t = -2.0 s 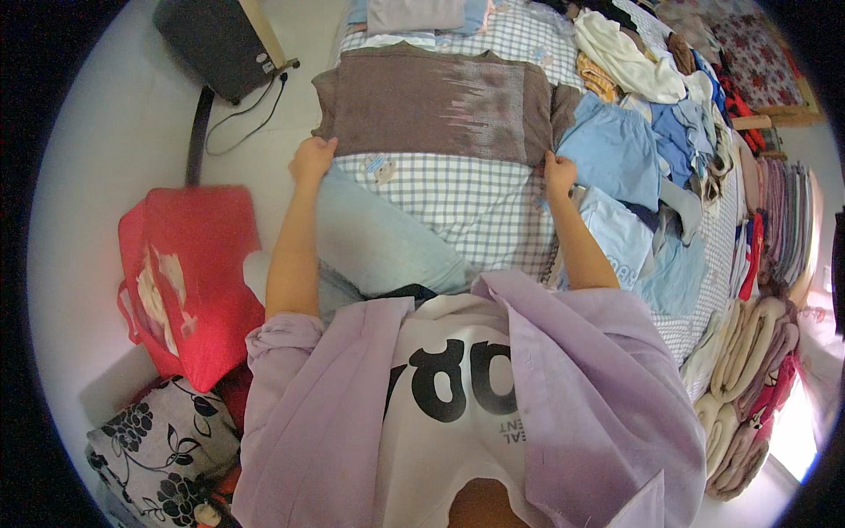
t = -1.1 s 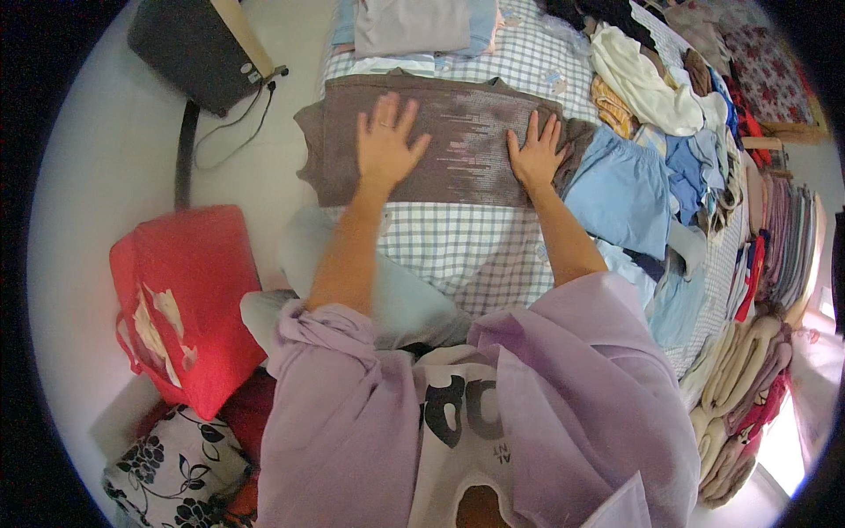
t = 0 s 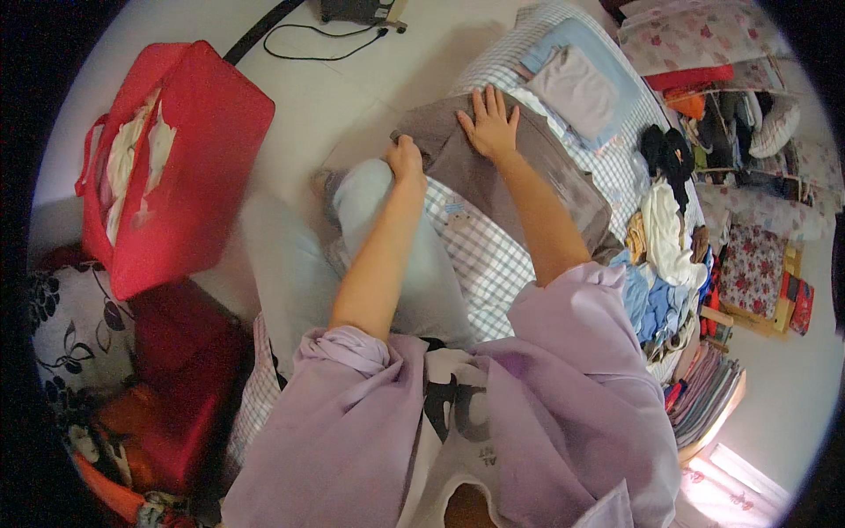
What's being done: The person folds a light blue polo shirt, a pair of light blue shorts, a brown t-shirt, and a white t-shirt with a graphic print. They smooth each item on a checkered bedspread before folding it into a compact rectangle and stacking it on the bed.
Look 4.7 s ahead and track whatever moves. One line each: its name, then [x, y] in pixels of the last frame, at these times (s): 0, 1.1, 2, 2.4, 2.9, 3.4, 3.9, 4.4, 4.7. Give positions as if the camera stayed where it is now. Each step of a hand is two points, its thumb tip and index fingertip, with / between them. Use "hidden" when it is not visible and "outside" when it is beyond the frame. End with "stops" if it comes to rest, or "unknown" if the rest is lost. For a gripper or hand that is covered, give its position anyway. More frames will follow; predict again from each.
brown t-shirt: [508, 169] [524, 184] [524, 183] [530, 182] [534, 174] [529, 178] [533, 191] [530, 190] [522, 191]
left hand: [408, 137]/[410, 133] [449, 170]/[454, 166] [494, 164]/[492, 140] [490, 164]/[478, 129] [491, 181]/[487, 149] [491, 237]/[486, 195] [444, 173]/[432, 145] [536, 260]/[551, 232] [545, 282]/[565, 257]
right hand: [461, 115]/[478, 88] [485, 94]/[493, 102] [495, 89]/[508, 97] [516, 128]/[519, 132] [465, 136]/[462, 114] unknown

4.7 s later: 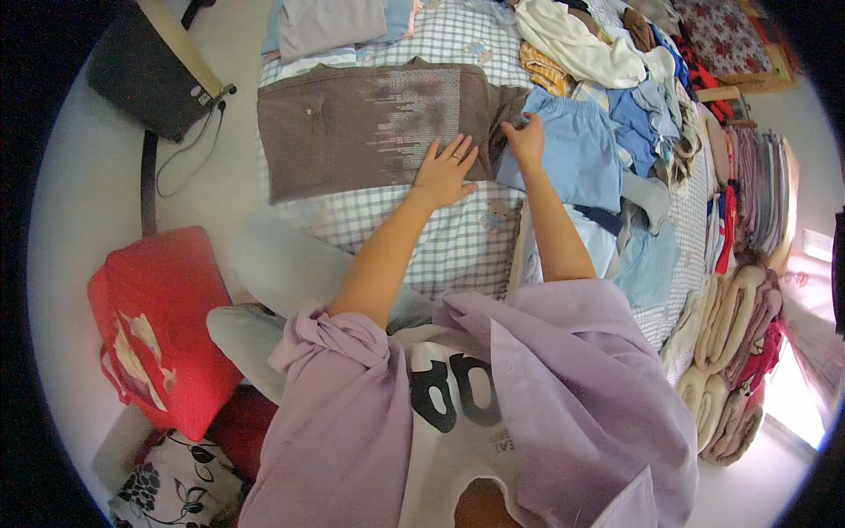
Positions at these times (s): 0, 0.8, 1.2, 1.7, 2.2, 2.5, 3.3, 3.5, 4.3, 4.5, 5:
brown t-shirt: [383, 128] [388, 128] [377, 126] [380, 126] [375, 125] [370, 127] [329, 131] [307, 138] [300, 134] [313, 133] [410, 177]
left hand: [475, 186]/[476, 148] [483, 188]/[478, 140] [450, 165]/[451, 148] [468, 109]/[452, 105] [463, 138]/[466, 113] [470, 160]/[474, 134] [382, 143]/[380, 136] [314, 162]/[316, 153] [292, 161]/[282, 170] [282, 141]/[265, 153] [363, 149]/[371, 152]
right hand: [506, 125]/[523, 120] [515, 146]/[519, 154] [461, 151]/[460, 131] [464, 172]/[472, 147] [466, 113]/[480, 94] [474, 98]/[489, 91] [386, 47]/[393, 48] [311, 64]/[320, 65] [375, 93]/[411, 85] [354, 122]/[383, 113] [463, 146]/[462, 141]

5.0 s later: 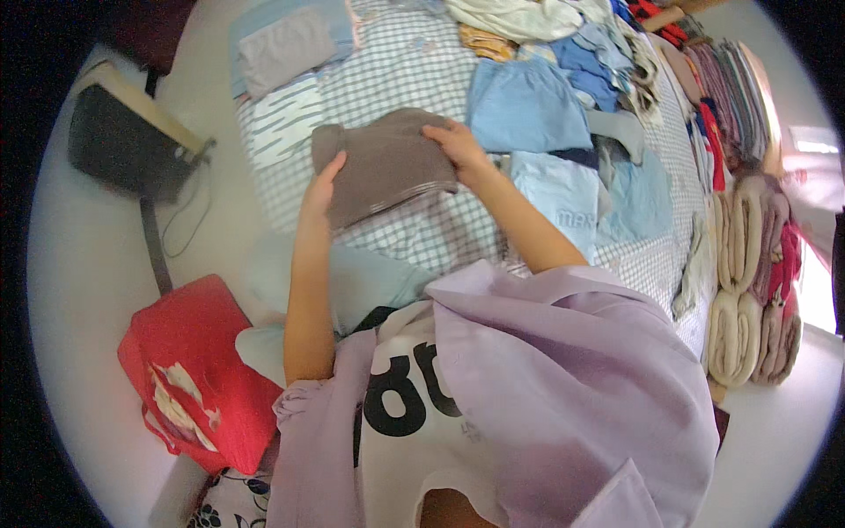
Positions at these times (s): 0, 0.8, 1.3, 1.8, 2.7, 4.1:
brown t-shirt: [385, 164] [555, 210] [553, 205] [549, 194] stops
white t-shirt with cartoon dog print: [515, 16] [515, 16] [515, 16] [515, 16] [445, 37] [339, 170]
left hand: [341, 153]/[350, 157] [533, 216]/[507, 196] [550, 252]/[544, 191] [547, 240]/[540, 189] [413, 55]/[428, 62] [320, 199]/[298, 189]
right hand: [425, 126]/[424, 124] [582, 207]/[592, 205] [546, 200]/[568, 176] [547, 197]/[566, 174] [449, 79]/[442, 73] [377, 225]/[380, 212]

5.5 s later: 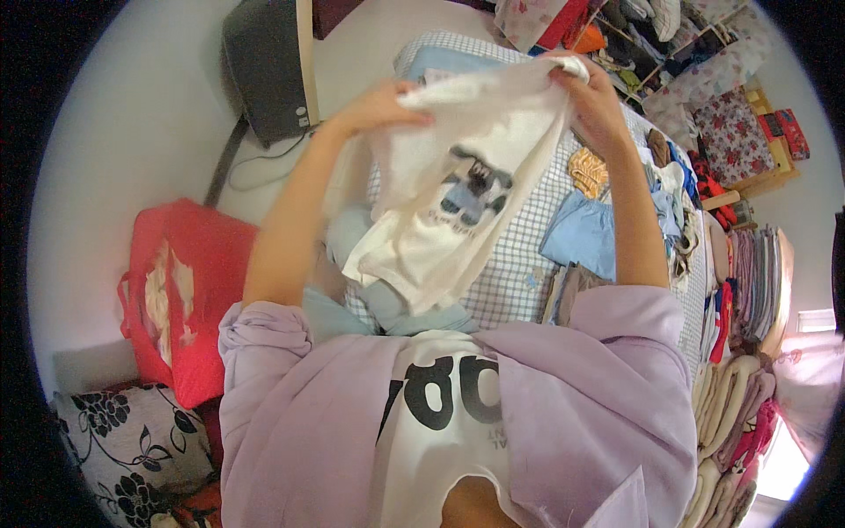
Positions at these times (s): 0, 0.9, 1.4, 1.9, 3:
white t-shirt with cartoon dog print: [456, 185] [494, 108] [479, 194] [472, 219] [472, 219]
left hand: [429, 123]/[427, 105] outside [406, 47]/[411, 35] [405, 271]/[404, 242] [452, 230]/[448, 211]
right hand: [547, 75]/[537, 63] [656, 73]/[654, 70] [606, 108]/[611, 108] [497, 286]/[519, 267] [490, 263]/[493, 256]

